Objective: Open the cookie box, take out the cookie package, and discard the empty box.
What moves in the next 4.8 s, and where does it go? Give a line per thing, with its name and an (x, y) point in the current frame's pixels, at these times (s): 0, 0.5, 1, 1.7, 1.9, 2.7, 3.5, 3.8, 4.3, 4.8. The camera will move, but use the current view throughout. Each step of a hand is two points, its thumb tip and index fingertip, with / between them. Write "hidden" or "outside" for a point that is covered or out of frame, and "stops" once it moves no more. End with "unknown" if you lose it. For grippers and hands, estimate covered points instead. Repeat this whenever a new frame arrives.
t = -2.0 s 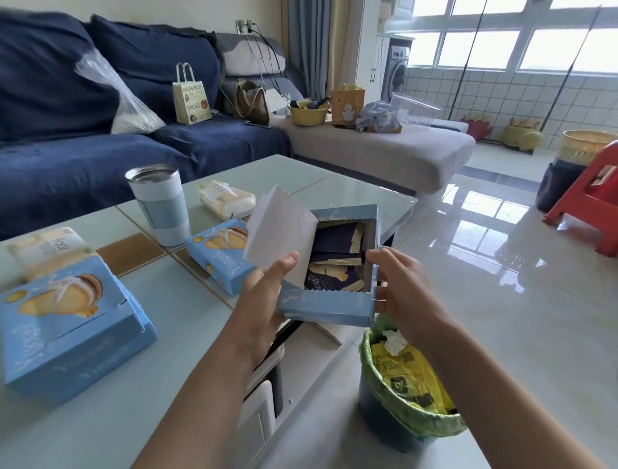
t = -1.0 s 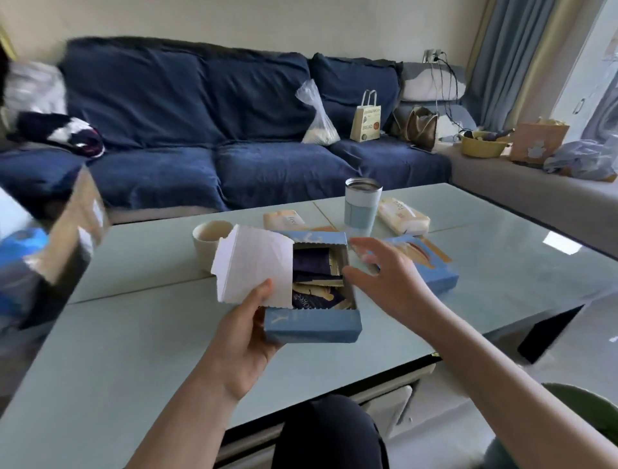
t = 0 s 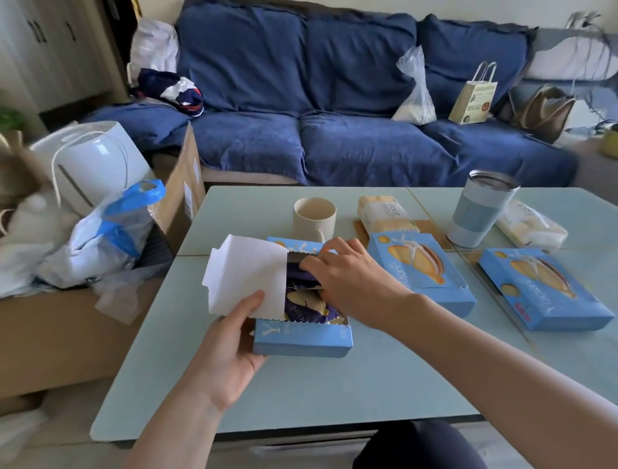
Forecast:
light blue cookie box: (303, 300) (288, 298) (280, 298) (256, 291) (222, 287) (267, 289) (260, 295) (241, 288) (251, 289) (279, 294)
navy and gold cookie packets: (301, 271) (290, 271) (298, 265) (319, 256) (315, 281) hidden hidden (300, 303) stops
navy and gold cookie packets: (309, 305) (296, 297) (284, 297) (264, 288) (232, 284) (272, 284) (285, 276) (315, 249) (316, 298) (326, 323)
navy and gold cookie packets: hidden hidden hidden hidden hidden hidden hidden (243, 283) (256, 284) (281, 292)
left hand: (267, 294)/(277, 287) (253, 292)/(261, 283) (247, 295)/(251, 284) (228, 292)/(229, 279) (192, 286)/(194, 276) (238, 290)/(241, 274) (226, 293)/(227, 278) (204, 291)/(202, 274) (216, 289)/(222, 279) (250, 295)/(251, 278)
right hand: (333, 281)/(316, 272) (307, 268)/(299, 264) (308, 258)/(315, 258) (326, 250)/(323, 251) (319, 276)/(320, 276) (262, 304)/(257, 259) (285, 258)/(290, 249) (321, 236)/(327, 226) (318, 280)/(319, 268) (278, 284)/(277, 268)

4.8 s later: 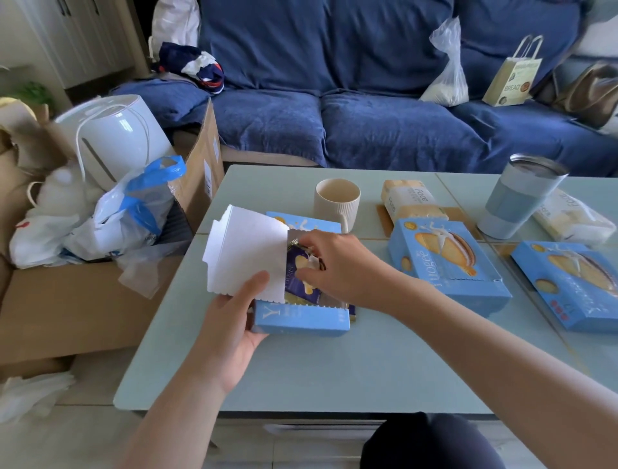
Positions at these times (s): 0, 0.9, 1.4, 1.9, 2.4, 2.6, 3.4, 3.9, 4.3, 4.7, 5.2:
light blue cookie box: (301, 278) (314, 290) (300, 278) (279, 270) (289, 270) (293, 271) (407, 273) outside outside outside outside
navy and gold cookie packets: (303, 276) (326, 303) (325, 258) (359, 263) (351, 283) stops
left hand: (271, 277)/(273, 259) (288, 290)/(292, 272) (269, 278)/(271, 262) (246, 269)/(250, 259) (255, 268)/(258, 259) (257, 268)/(263, 266) (386, 270)/(385, 266) outside/(611, 316) outside outside outside
right hand: (300, 267)/(299, 251) (309, 312)/(313, 282) (320, 262)/(322, 244) (359, 255)/(366, 251) (353, 255)/(358, 234) (344, 241)/(336, 249) (467, 264)/(449, 264) outside outside outside outside

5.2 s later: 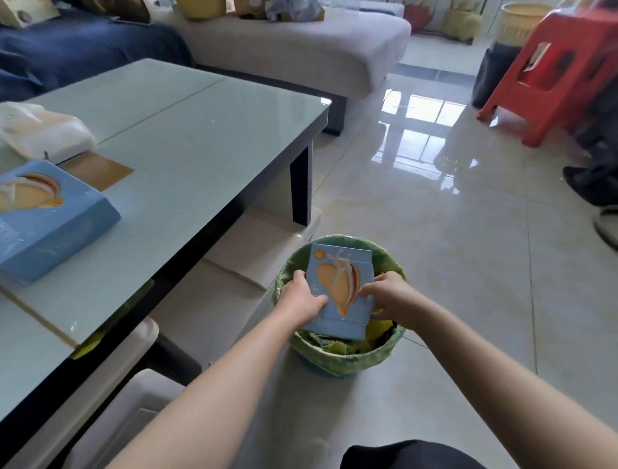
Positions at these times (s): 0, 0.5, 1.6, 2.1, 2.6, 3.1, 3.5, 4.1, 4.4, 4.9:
light blue cookie box: (339, 288) (314, 320) stops
light blue cookie box: (43, 215) (43, 215) (43, 215) (27, 209) (5, 184) outside hidden outside outside hidden
left hand: (327, 296)/(308, 275) (303, 281)/(295, 260) outside (15, 218)/outside outside outside unknown
right hand: (356, 295)/(358, 291) (348, 265)/(358, 260) (78, 196)/(104, 183) (49, 177)/(78, 191) (48, 178)/(56, 173) outside unknown

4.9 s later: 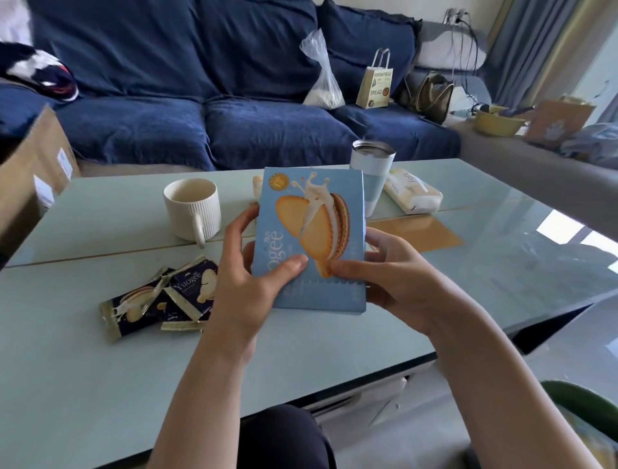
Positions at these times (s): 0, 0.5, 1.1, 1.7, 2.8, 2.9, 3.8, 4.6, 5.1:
light blue cookie box: (311, 238) (327, 249) (351, 272) (335, 268) (335, 238) (333, 232) (336, 227) (319, 246) (303, 252)
navy and gold cookie packets: hidden hidden hidden hidden hidden hidden hidden (324, 232) (307, 237)
left hand: (311, 259)/(268, 209) (311, 208)/(303, 203) (340, 230)/(326, 224) (343, 225)/(311, 213) (371, 255)/(325, 207) (394, 275)/(332, 200) (360, 243)/(346, 202) (260, 206)/(245, 258) (225, 226)/(246, 222)
right hand: (332, 271)/(325, 244) (344, 261)/(339, 243) (356, 231)/(357, 225) (369, 224)/(347, 232) (369, 224)/(345, 224) (371, 221)/(343, 222) (381, 210)/(350, 212) (349, 236)/(337, 235) (343, 237)/(328, 227)

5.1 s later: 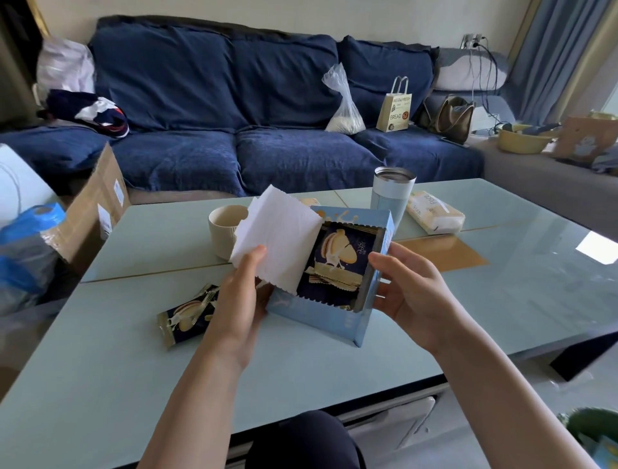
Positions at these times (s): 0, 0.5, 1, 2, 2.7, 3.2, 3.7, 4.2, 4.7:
light blue cookie box: (333, 271) (253, 278) (183, 297) (111, 299) (148, 306) (165, 311) (166, 314) (139, 307) (109, 300)
navy and gold cookie packets: (338, 257) (240, 262) (115, 281) (161, 255) (163, 303) (163, 303) (163, 303) (163, 303) hidden
navy and gold cookie packets: hidden hidden hidden (117, 295) (156, 303) (188, 316) (196, 318) (230, 263) (209, 306)
navy and gold cookie packets: hidden hidden hidden hidden hidden hidden (168, 310) (151, 300) (121, 290)
left hand: (267, 248)/(283, 245) (187, 272)/(212, 276) (113, 295)/(143, 289) (37, 307)/(42, 301) (81, 311)/(97, 308) (100, 315)/(122, 306) (102, 315)/(121, 308) (65, 316)/(78, 308) (19, 318)/(37, 311)
right hand: (369, 258)/(355, 248) (301, 262)/(311, 240) (154, 301)/(172, 262) (247, 248)/(236, 237) (226, 253)/(221, 237) (170, 299)/(168, 282) (186, 294)/(188, 286) (242, 238)/(240, 236) (206, 286)/(214, 277)

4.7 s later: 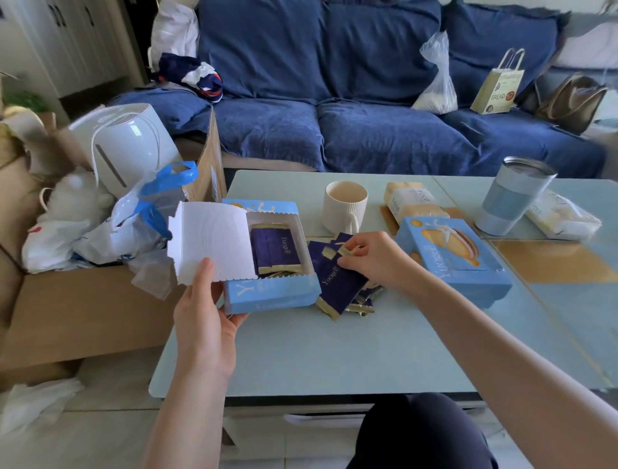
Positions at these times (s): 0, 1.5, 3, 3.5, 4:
light blue cookie box: (267, 256) (305, 276) (299, 272) (305, 273) (342, 270)
navy and gold cookie packets: (337, 276) (304, 339) stops
navy and gold cookie packets: (275, 250) (313, 283) (367, 263) (366, 271) hidden
left hand: (208, 260)/(217, 256) (249, 274)/(263, 269) (242, 270)/(254, 264) (246, 269)/(263, 270) (285, 262)/(306, 259)
right hand: (337, 257)/(340, 250) (297, 293)/(304, 258) (378, 237)/(376, 222) (374, 238)/(370, 227) (384, 257)/(376, 243)

